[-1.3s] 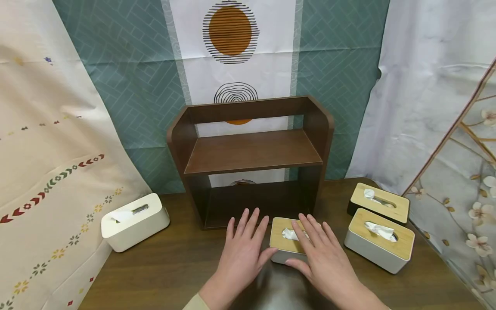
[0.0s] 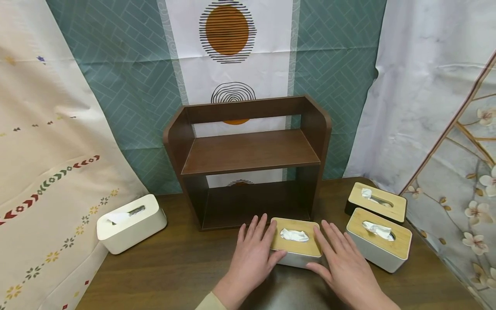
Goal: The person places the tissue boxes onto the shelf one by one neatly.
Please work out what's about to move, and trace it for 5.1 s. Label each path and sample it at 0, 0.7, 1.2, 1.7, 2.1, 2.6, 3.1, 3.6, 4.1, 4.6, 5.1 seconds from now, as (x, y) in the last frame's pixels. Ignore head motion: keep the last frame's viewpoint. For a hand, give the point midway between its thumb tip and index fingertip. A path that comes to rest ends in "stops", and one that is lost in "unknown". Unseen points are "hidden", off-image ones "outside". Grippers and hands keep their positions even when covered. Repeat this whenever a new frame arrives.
white tissue box with wooden lid: (295, 242) (295, 242) (295, 242) (295, 242) (295, 242) (295, 240) (290, 230) (284, 214) (281, 206) stops
left hand: (279, 237) (279, 241) (279, 241) (279, 242) (279, 242) (279, 241) (274, 232) (270, 217) (269, 208) (269, 205) (260, 208)
right hand: (309, 247) (314, 251) (312, 253) (308, 253) (308, 250) (308, 245) (301, 231) (295, 214) (292, 205) (290, 203) (296, 206)

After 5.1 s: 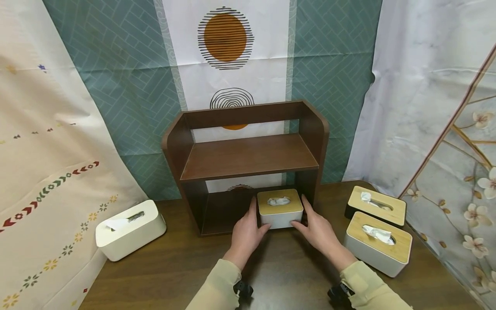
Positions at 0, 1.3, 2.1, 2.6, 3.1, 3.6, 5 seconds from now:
left hand: (260, 212) (260, 221) (260, 221) (253, 224) (260, 225) (275, 224) (340, 234)
right hand: (296, 210) (297, 218) (298, 217) (304, 226) (315, 239) (337, 243) (391, 245)

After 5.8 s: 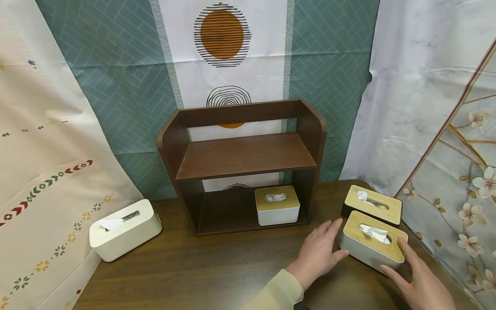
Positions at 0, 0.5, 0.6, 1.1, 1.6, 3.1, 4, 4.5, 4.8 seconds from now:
gray-white tissue box with wooden lid: (374, 241) (374, 241) (374, 241) (374, 242) (374, 242) (340, 236) (290, 229) (253, 224) (241, 221)
left hand: (344, 236) (346, 240) (346, 240) (351, 239) (352, 241) (316, 239) (266, 237) (232, 236) (218, 233)
right hand: (389, 250) (388, 250) (388, 250) (388, 252) (390, 253) (356, 243) (304, 236) (268, 231) (254, 227)

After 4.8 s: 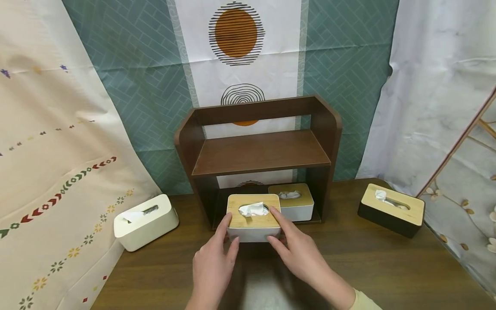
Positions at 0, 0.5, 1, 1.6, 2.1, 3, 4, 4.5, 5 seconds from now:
gray-white tissue box with wooden lid: (253, 217) (240, 215) (237, 213) (238, 212) (236, 210) stops
left hand: (232, 228) (219, 225) (218, 221) (220, 219) (217, 221) (218, 226) (218, 225) (217, 225) (209, 230)
right hand: (266, 224) (251, 220) (247, 215) (247, 214) (252, 211) (254, 213) (253, 214) (254, 217) (254, 226)

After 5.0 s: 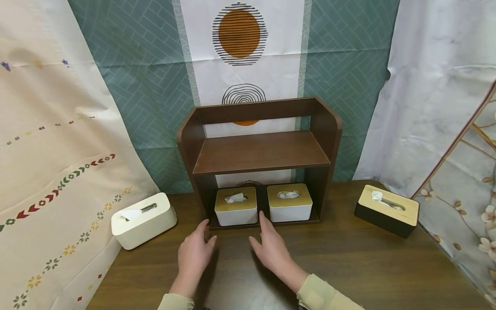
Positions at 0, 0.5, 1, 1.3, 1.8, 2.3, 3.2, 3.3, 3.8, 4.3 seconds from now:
cream rounded tissue box: (144, 220) (144, 220) (144, 220) (144, 220) (144, 220) (144, 217) (147, 222) (148, 224) (152, 231) (155, 234)
left hand: (208, 229) (189, 231) (169, 224) (157, 222) (143, 220) (145, 220) (146, 229) (147, 231) (152, 240) (138, 239)
right hand: (254, 225) (248, 231) (231, 236) (218, 242) (202, 247) (199, 247) (197, 248) (196, 249) (190, 249) (179, 239)

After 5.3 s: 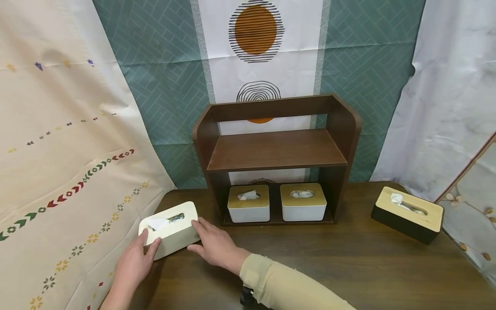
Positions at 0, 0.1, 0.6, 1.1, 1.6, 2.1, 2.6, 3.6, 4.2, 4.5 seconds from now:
cream rounded tissue box: (170, 230) (170, 231) (176, 236) (182, 242) (193, 246) (202, 248) (203, 248) (229, 220) (255, 182) (259, 162)
left hand: (149, 235) (150, 236) (155, 244) (160, 252) (170, 256) (178, 257) (181, 260) (200, 238) (224, 200) (228, 181)
right hand: (188, 235) (188, 236) (194, 243) (201, 252) (212, 262) (221, 252) (220, 252) (255, 229) (283, 192) (286, 172)

